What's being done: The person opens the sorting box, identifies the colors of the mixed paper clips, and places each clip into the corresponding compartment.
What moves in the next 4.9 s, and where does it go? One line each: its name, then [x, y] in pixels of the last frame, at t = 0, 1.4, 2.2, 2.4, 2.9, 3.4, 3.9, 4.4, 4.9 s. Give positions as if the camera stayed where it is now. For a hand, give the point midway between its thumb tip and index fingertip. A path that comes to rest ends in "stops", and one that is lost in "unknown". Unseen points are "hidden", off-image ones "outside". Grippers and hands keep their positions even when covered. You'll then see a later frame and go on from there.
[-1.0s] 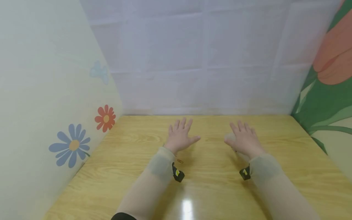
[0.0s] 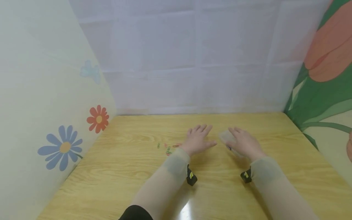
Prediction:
clear plastic sorting box with blue latch: [233, 142] [230, 142] [222, 147] [221, 147] [218, 148] [214, 147] [212, 145] [211, 142] [211, 142]
left hand: [208, 134] [212, 139] [210, 144] [208, 145] [204, 147] [201, 147] [201, 145] [200, 142] [200, 142]
right hand: [222, 135] [223, 145] [216, 150] [215, 150] [212, 150] [207, 149] [206, 146] [205, 143] [205, 143]

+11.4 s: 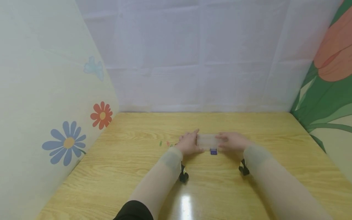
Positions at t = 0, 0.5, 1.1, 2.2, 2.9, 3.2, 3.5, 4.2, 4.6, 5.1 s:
right hand: [211, 141] [213, 129] [216, 124] [215, 125] [215, 127] [215, 128] [214, 129] [214, 140] stops

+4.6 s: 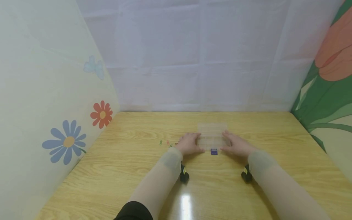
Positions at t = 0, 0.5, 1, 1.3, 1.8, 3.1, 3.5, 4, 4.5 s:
green paper clip: [161, 143] [161, 143] [161, 143] [161, 143] [161, 143] [161, 142] [162, 142] [170, 136] [191, 133]
left hand: [197, 142] [197, 142] [197, 141] [195, 139] [183, 134] [155, 142] [155, 143] [164, 136] [184, 134]

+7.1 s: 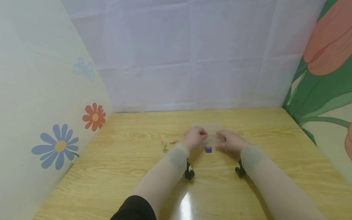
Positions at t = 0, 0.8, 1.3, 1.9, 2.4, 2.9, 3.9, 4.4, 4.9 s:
left hand: [202, 136] [187, 133] [174, 133] [162, 137] [159, 146] stops

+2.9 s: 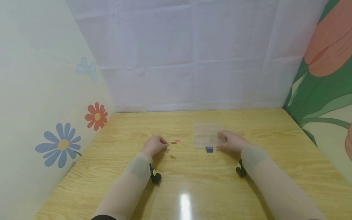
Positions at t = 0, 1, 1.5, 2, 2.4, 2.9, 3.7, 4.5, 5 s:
green paper clip: [167, 145] [168, 146] [168, 146] [168, 146] [168, 145] [176, 137] [196, 133] [210, 134] [212, 136]
left hand: [162, 145] [161, 145] [162, 145] [162, 146] [162, 145] [169, 138] [189, 133] [204, 134] [206, 135]

